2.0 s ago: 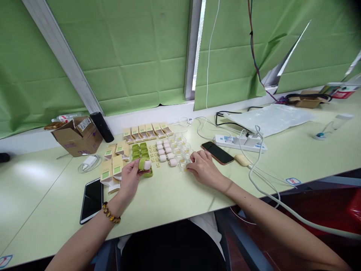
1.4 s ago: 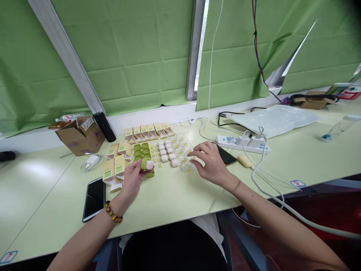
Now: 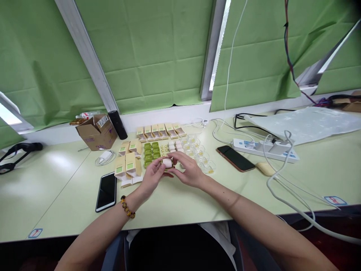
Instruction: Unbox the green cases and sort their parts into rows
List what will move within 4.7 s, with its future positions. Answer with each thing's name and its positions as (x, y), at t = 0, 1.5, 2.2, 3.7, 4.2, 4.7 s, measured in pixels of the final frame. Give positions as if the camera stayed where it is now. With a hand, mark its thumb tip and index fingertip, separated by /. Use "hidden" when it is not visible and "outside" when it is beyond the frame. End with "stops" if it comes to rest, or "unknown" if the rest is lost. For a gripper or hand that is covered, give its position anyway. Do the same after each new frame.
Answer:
green case shell: (162, 163) (162, 164) (162, 165) (162, 159) (157, 157) (157, 157)
pale pink earbud case: (168, 163) (167, 165) (165, 165) (184, 142) (186, 141) (175, 162)
left hand: (167, 164)/(169, 158) (167, 170)/(168, 159) (162, 169)/(168, 158) (164, 165)/(160, 154) (161, 162)/(155, 151) (160, 161)/(155, 151)
right hand: (169, 169)/(167, 156) (169, 169)/(163, 162) (169, 168)/(163, 163) (190, 140)/(183, 142) (189, 141)/(187, 139) (176, 166)/(175, 162)

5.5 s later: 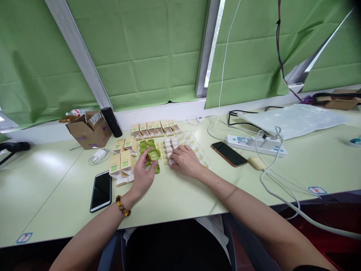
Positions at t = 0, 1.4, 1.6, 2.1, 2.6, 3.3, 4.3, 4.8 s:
green case shell: (154, 154) (164, 160) (166, 159) (164, 163) (164, 162) (164, 162) (160, 166) (162, 167)
small yellow insert: (154, 154) (164, 160) (166, 159) (163, 163) stops
left hand: (157, 160)/(152, 149) (162, 167)/(158, 150) (160, 162)/(160, 159) (162, 164)/(160, 163) (163, 165)/(160, 165) (162, 164)/(158, 163) (165, 170)/(166, 159) (164, 169)/(167, 160)
right hand: (173, 164)/(172, 160) (166, 167)/(162, 153) (167, 165)/(164, 153) (165, 169)/(163, 157) (164, 169)/(163, 157) (163, 169)/(162, 157) (168, 165)/(163, 165) (169, 164)/(164, 165)

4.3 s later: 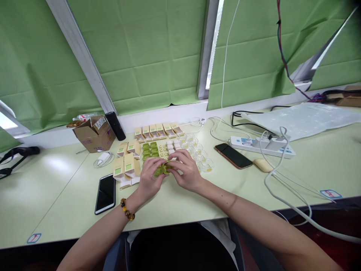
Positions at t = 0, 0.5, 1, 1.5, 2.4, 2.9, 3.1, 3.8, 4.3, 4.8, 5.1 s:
green case shell: (162, 169) (164, 170) (164, 164) (154, 158) (147, 157) (148, 159) (148, 159) (146, 164) (148, 173) stops
left hand: (168, 172)/(168, 161) (166, 172)/(169, 162) (160, 167)/(164, 158) (156, 162)/(153, 153) (150, 162)/(147, 151) (150, 164)/(148, 154) (151, 164)/(148, 154) (146, 161)/(144, 163) (147, 174)/(147, 178) (146, 176)/(147, 180) (144, 176)/(147, 178)
right hand: (170, 167)/(165, 167) (171, 166)/(166, 168) (172, 166)/(169, 170) (178, 165)/(172, 169) (166, 164)/(165, 166) (166, 161)/(166, 162) (170, 160)/(170, 162) (167, 179)/(168, 181) stops

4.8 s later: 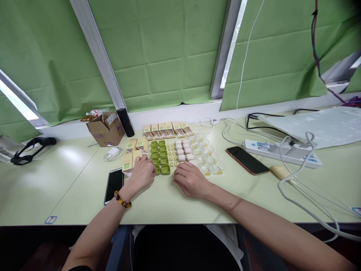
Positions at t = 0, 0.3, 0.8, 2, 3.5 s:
left hand: (154, 173)/(154, 177) (152, 173)/(154, 175) (153, 165)/(156, 165) (112, 172)/(108, 164) (126, 174)/(119, 172)
right hand: (174, 178)/(177, 182) (174, 179)/(176, 181) (174, 178)/(177, 181) (172, 184)/(178, 187) (172, 191)/(177, 192)

